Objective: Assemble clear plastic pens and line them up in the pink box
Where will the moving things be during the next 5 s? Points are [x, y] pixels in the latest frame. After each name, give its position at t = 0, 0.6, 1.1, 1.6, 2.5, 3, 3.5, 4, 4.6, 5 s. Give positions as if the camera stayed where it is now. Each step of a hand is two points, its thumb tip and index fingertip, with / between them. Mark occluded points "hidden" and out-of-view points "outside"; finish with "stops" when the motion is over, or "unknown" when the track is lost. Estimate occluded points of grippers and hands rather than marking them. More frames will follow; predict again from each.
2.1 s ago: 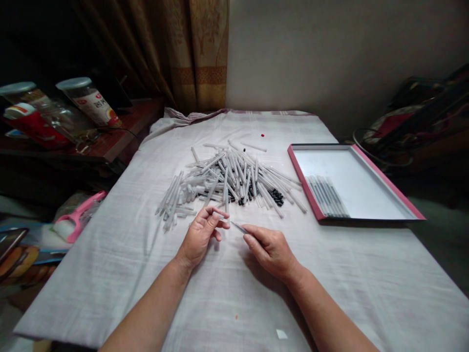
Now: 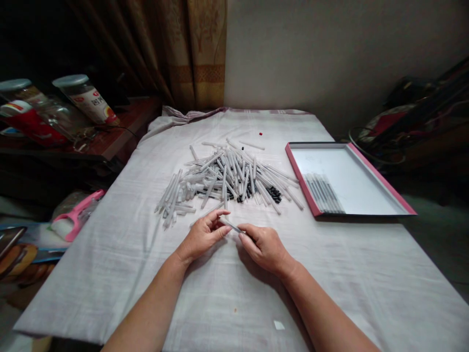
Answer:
clear plastic pen: [236, 228] [291, 202] [350, 184] [335, 192] [336, 187] [339, 194] stops
clear plastic pen barrel: hidden hidden hidden hidden hidden hidden [263, 187] [233, 224] [226, 217] [226, 218]
left hand: [232, 229]/[231, 214] [230, 226]/[230, 217] [231, 225]/[230, 217] [231, 224]/[229, 218] [230, 226]/[230, 219] [228, 226]/[231, 220] [227, 226]/[231, 220] stops
right hand: [242, 236]/[236, 235] [288, 204]/[283, 202] [347, 179]/[345, 178] [334, 188]/[334, 188] [331, 184]/[331, 179] [253, 194]/[259, 194] [267, 191]/[265, 194] [248, 222]/[246, 223] [261, 187]/[254, 186] [257, 187]/[253, 190]

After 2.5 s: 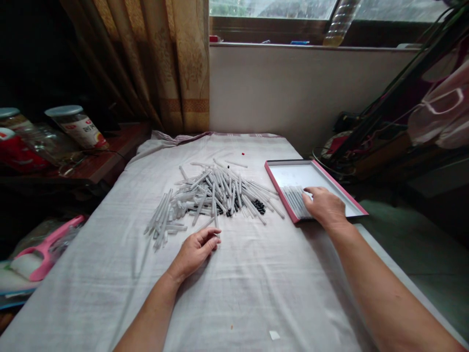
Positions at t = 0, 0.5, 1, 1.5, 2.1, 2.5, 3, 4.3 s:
clear plastic pen barrel: hidden hidden [248, 201] [224, 237] [217, 231] [217, 233] [215, 231] [219, 228]
thin ink refill: hidden hidden hidden hidden hidden [239, 194] [256, 200] [223, 224]
left hand: [221, 240]/[221, 234] [220, 240]/[222, 234] [219, 240]/[222, 235] [217, 235]/[220, 224] [216, 237]/[220, 229] [217, 238]/[221, 231] [214, 236]/[219, 227] [216, 236]/[219, 227]
right hand: [303, 194]/[303, 190] [241, 208]/[245, 208] [252, 204]/[251, 207] [237, 233]/[236, 235] [246, 201]/[241, 200] [243, 201]/[240, 205] [267, 192]/[268, 181] [229, 233]/[230, 206]

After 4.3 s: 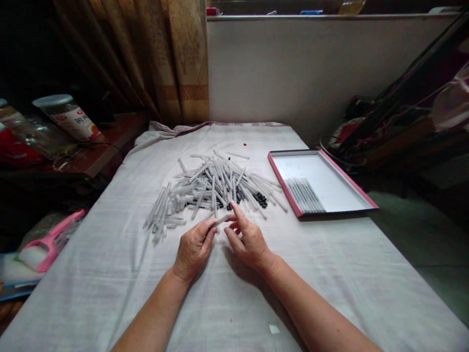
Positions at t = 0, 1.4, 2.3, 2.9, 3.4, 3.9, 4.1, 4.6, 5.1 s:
clear plastic pen barrel: [218, 222] [221, 227] [222, 229] [223, 232] [224, 232] [222, 230] [223, 231] [232, 224] [230, 222]
black pen end plug: hidden [243, 218] [237, 224] [238, 228] [238, 228] [238, 228] [237, 227] hidden hidden
left hand: [215, 231]/[219, 221] [219, 233]/[222, 224] [221, 235]/[225, 228] [222, 237]/[228, 229] [222, 236]/[226, 229] [222, 236]/[226, 229] [222, 236]/[226, 230] [213, 230]/[213, 234] [210, 225]/[210, 236]
right hand: [228, 228]/[230, 200] [242, 217]/[241, 216] [239, 226]/[234, 226] [239, 225]/[238, 234] [239, 224]/[242, 236] [239, 229]/[237, 229] [238, 226]/[240, 235] [250, 215]/[250, 227] [251, 214]/[250, 225]

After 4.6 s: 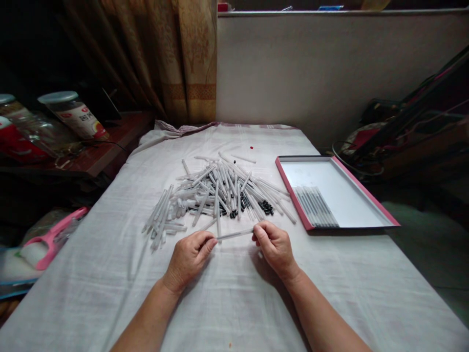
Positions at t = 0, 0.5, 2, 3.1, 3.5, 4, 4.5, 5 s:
clear plastic pen barrel: [235, 235] [233, 232] [233, 240] [233, 240] [234, 239] [239, 238] [240, 240] [234, 246]
clear pen cap: hidden hidden hidden hidden [181, 215] [204, 228] [210, 234] [215, 244]
left hand: [215, 240]/[214, 243] [212, 235]/[211, 246] [177, 227]/[180, 219] [183, 227]/[190, 215] [188, 224]/[192, 222] [201, 231]/[206, 221] [215, 236]/[213, 232] [223, 248]/[222, 244]
right hand: [256, 227]/[255, 239] [256, 226]/[255, 237] [239, 243]/[236, 242] [238, 243]/[235, 244] [238, 241]/[235, 242] [243, 236]/[236, 232] [243, 239]/[238, 239] [242, 249]/[235, 251]

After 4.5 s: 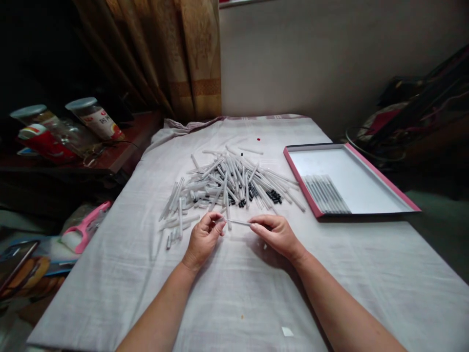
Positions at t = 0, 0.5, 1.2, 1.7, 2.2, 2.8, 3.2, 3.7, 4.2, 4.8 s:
clear plastic pen barrel: [248, 224] [243, 231] [239, 229] [348, 175] [341, 192] stops
clear pen cap: [220, 221] [225, 230] [224, 227] hidden hidden hidden hidden hidden hidden hidden
clear plastic pen barrel: [270, 203] [270, 203] [270, 203] [270, 203] [270, 203] [270, 203] [271, 206] [251, 219] [238, 226] [237, 230]
left hand: [225, 222]/[222, 219] [232, 233]/[232, 230] [232, 232]/[232, 228] [231, 230]/[231, 220] [230, 230]/[232, 224] [229, 229]/[232, 225] [230, 230]/[233, 226] [227, 232]/[232, 222] [229, 231]/[231, 225] [232, 233]/[233, 226]
right hand: [251, 225]/[247, 225] [251, 234]/[244, 236] [244, 234]/[240, 238] [350, 182]/[349, 182] [344, 194]/[344, 195] [318, 191]/[311, 187] [281, 215]/[285, 218] [268, 220]/[267, 221] [255, 222]/[254, 225] [272, 206]/[272, 208]

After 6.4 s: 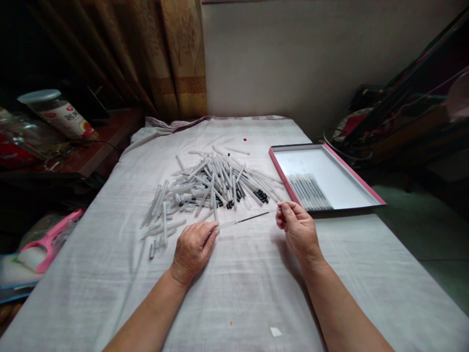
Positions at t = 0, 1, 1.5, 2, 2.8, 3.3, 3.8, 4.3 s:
clear plastic pen barrel: [220, 228] [221, 229] [221, 228] [224, 228] [225, 230] [227, 231] [226, 231] [227, 234]
thin ink refill: [256, 216] [226, 226] hidden hidden hidden hidden hidden hidden
black pen end plug: hidden hidden [265, 200] [268, 198] [245, 225] [243, 226] [242, 227] [242, 233]
left hand: [216, 232]/[218, 225] [220, 237]/[222, 228] [218, 235]/[220, 228] [219, 236]/[222, 229] [220, 237]/[223, 230] [221, 237]/[225, 231] stops
right hand: [283, 203]/[278, 206] [235, 238]/[231, 214] [266, 205]/[261, 203] [270, 201]/[266, 199] [246, 225]/[244, 222] [242, 227]/[240, 224] [243, 229]/[239, 227] [244, 228]/[245, 242]

